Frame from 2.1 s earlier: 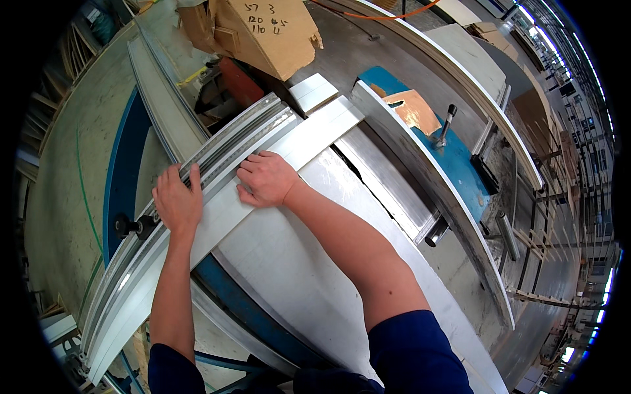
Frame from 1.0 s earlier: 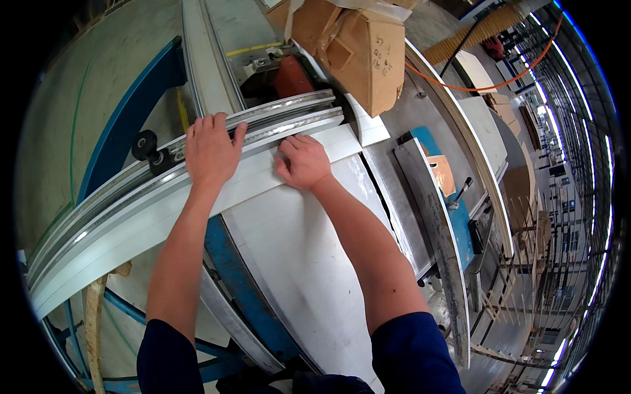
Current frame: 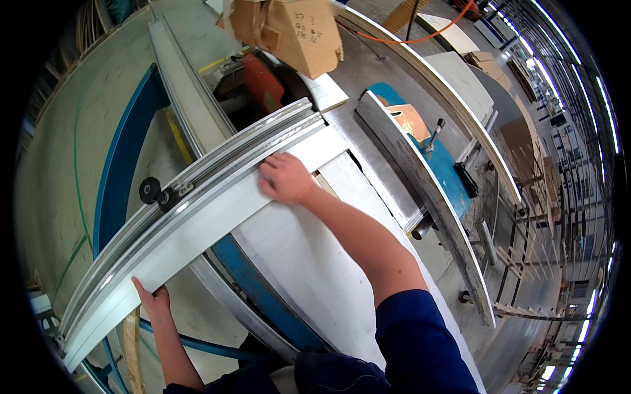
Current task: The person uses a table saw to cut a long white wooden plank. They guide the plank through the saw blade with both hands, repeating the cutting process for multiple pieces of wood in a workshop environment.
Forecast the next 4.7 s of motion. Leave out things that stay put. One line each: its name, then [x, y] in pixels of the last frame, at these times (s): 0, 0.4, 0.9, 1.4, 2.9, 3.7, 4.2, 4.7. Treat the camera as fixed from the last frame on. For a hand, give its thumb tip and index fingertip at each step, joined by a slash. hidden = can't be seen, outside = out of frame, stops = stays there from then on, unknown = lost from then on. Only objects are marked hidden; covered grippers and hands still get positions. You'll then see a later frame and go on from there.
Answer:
long white wooden plank: [219, 214] [214, 217] [221, 210] [228, 204] [231, 172] [221, 161] [233, 188] [227, 207]
sliding saw table with aluminium crosscut fence: [202, 180] [199, 178] [202, 173] [202, 173] [218, 137] [196, 133] [196, 159] [205, 174]
left hand: [133, 275]/[140, 269] [144, 263]/[155, 262] [154, 254]/[167, 256] [153, 255]/[169, 254] [215, 128]/[200, 130] [211, 114]/[196, 117] [215, 152]/[204, 142] [133, 282]/[140, 277]
right hand: [263, 181]/[268, 176] [245, 192]/[253, 185] [259, 182]/[266, 176] [265, 177]/[272, 171] [257, 152]/[266, 147] [252, 137]/[258, 130] [270, 161]/[274, 154] [276, 174]/[282, 169]

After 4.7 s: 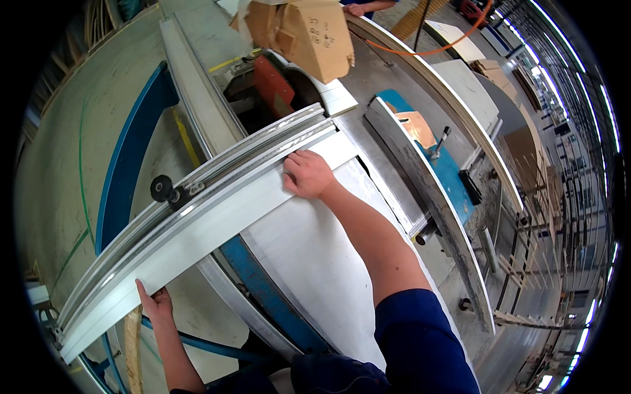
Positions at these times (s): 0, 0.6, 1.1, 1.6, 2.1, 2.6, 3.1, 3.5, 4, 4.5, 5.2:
long white wooden plank: [237, 207] [227, 213] [236, 206] [245, 201] [253, 193] [242, 174] [231, 161] [238, 166] [239, 198] [229, 211] [235, 209]
sliding saw table with aluminium crosscut fence: [217, 173] [215, 172] [215, 172] [216, 172] [231, 158] [226, 140] [210, 134] [213, 138] [217, 166] [214, 174] [216, 173]
left hand: [137, 277]/[145, 273] [155, 258]/[165, 253] [158, 256]/[168, 250] [186, 269]/[197, 275] [239, 146]/[223, 148] [228, 128]/[214, 131] [221, 113]/[208, 118] [226, 119]/[214, 122] [219, 216]/[217, 217] [141, 270]/[148, 265] [162, 253]/[172, 246]
right hand: [287, 176]/[292, 172] [268, 188]/[274, 182] [275, 183]/[281, 179] [283, 179]/[291, 174] [280, 173]/[289, 170] [269, 156]/[277, 151] [261, 140]/[267, 135] [268, 145]/[274, 139] [286, 170]/[290, 163] [276, 187]/[283, 182] [275, 184]/[282, 178]

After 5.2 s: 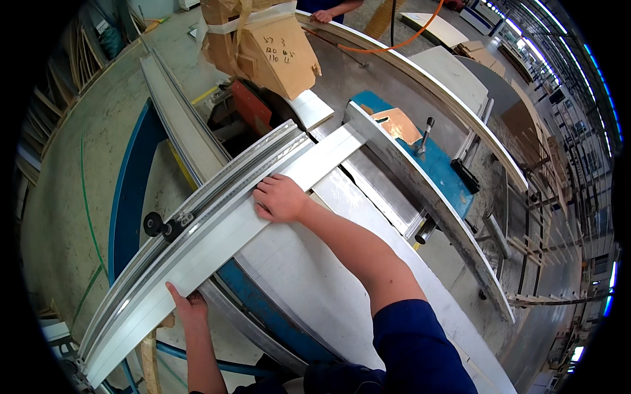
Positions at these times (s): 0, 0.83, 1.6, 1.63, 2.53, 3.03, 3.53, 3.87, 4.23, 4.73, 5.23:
long white wooden plank: [227, 234] [236, 222] [219, 194] [218, 194] [227, 208] [230, 233] [220, 240] [226, 236] [229, 234] [233, 229] [230, 210]
sliding saw table with aluminium crosscut fence: [201, 203] [208, 195] [203, 162] [201, 162] [193, 184] [207, 200] [203, 204] [203, 203] [203, 203] [205, 199] [210, 178]
left hand: [166, 282]/[176, 275] [215, 181]/[202, 181] [199, 153]/[189, 158] [198, 151]/[188, 156] [204, 169]/[193, 166] [150, 301]/[156, 294] [167, 283]/[178, 279] [172, 277]/[185, 275] [172, 279]/[188, 272] [213, 201]/[205, 197] [207, 168]/[197, 171]
right hand: [259, 205]/[265, 198] [263, 196]/[271, 190] [244, 171]/[250, 166] [243, 170]/[249, 164] [258, 182]/[259, 173] [271, 198]/[276, 191] [254, 211]/[260, 206] [259, 205]/[265, 200] [262, 204]/[267, 198] [262, 201]/[269, 196] [251, 188]/[257, 184]

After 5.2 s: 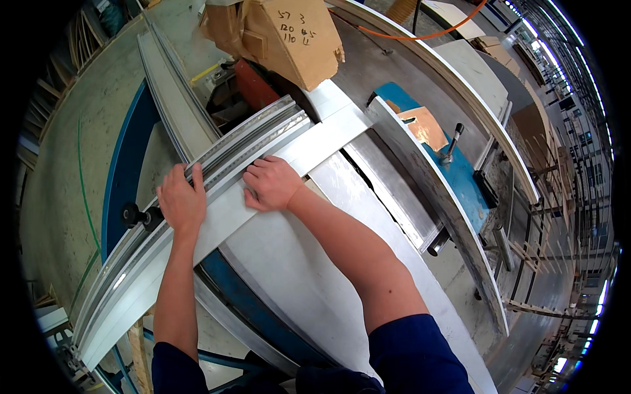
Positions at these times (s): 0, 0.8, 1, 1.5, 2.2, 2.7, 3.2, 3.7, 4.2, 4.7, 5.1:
long white wooden plank: [225, 215] [205, 191] [213, 194] [223, 223] [216, 248] [222, 240] [226, 237] [232, 233] [223, 210] [205, 189] [214, 188]
sliding saw table with aluminium crosscut fence: [202, 175] [178, 162] [180, 167] [190, 197] [195, 209] [193, 208] [193, 208] [199, 198] [199, 172] [182, 159] [184, 161]
left hand: [198, 165]/[187, 168] [183, 142]/[174, 144] [186, 147]/[176, 148] [200, 241]/[192, 232] [155, 291]/[164, 281] [164, 283]/[177, 276] [164, 286]/[179, 275] [217, 181]/[202, 175] [205, 156]/[193, 159] [189, 134]/[179, 141] [193, 139]/[183, 144]
right hand: [250, 189]/[257, 184] [233, 163]/[238, 156] [237, 168]/[242, 160] [259, 198]/[265, 190] [248, 223]/[255, 219] [258, 212]/[264, 207] [265, 209]/[272, 203] [265, 204]/[274, 200] [249, 185]/[258, 180] [231, 163]/[239, 157] [238, 166]/[244, 159]

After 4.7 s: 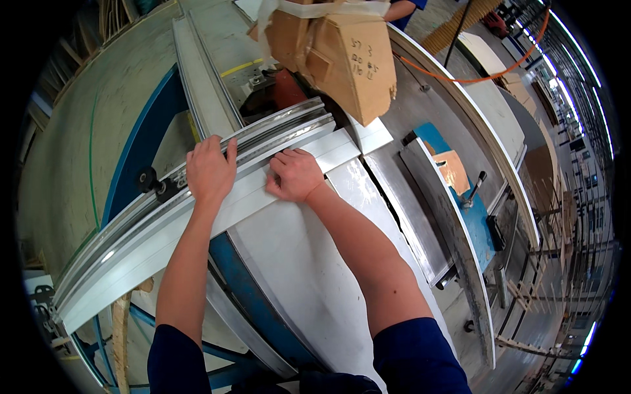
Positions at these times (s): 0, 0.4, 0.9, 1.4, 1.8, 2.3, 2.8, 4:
long white wooden plank: [241, 198] [249, 199] [248, 241] [241, 251] [241, 253] [253, 247] [262, 249] [241, 196]
sliding saw table with aluminium crosscut fence: [219, 163] [222, 166] [224, 203] [226, 217] [226, 216] [226, 216] [228, 215] [219, 161]
left hand: [233, 140]/[220, 144] [236, 146]/[223, 148] [242, 266]/[237, 261] [152, 297]/[158, 288] [172, 285]/[184, 279] [179, 285]/[194, 276] [226, 281]/[224, 283] [227, 146]/[212, 146]
right hand: [271, 177]/[280, 172] [278, 181]/[285, 175] [298, 213]/[304, 209] [295, 235]/[303, 231] [290, 232]/[297, 228] [300, 226]/[307, 222] [303, 225]/[311, 222] [273, 174]/[280, 169]

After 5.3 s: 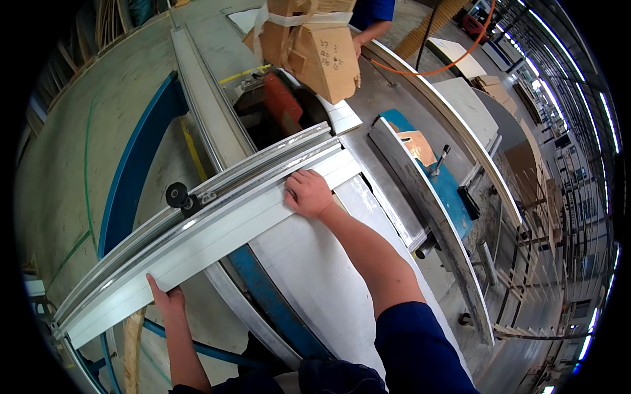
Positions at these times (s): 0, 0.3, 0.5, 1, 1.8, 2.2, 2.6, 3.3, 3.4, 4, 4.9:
long white wooden plank: [240, 221] [227, 227] [232, 223] [240, 219] [248, 211] [246, 193] [236, 175] [249, 191] [251, 196] [238, 225] [246, 218]
sliding saw table with aluminium crosscut fence: [226, 183] [224, 183] [225, 185] [225, 185] [229, 173] [232, 157] [220, 144] [221, 162] [222, 165] [225, 187] [226, 187]
left hand: [147, 273]/[154, 268] [161, 264]/[170, 260] [173, 256]/[184, 257] [176, 254]/[192, 252] [243, 163]/[228, 164] [237, 148]/[222, 152] [226, 131]/[213, 135] [233, 149]/[221, 146] [234, 154]/[223, 148] [146, 277]/[152, 271] [172, 259]/[185, 255]
right hand: [289, 193]/[293, 190] [268, 206]/[273, 201] [271, 202]/[277, 198] [278, 198]/[285, 194] [280, 190]/[288, 187] [272, 177]/[279, 173] [261, 159]/[267, 155] [275, 175]/[280, 169] [278, 179]/[282, 173] [284, 202]/[290, 198] [288, 195]/[293, 191]

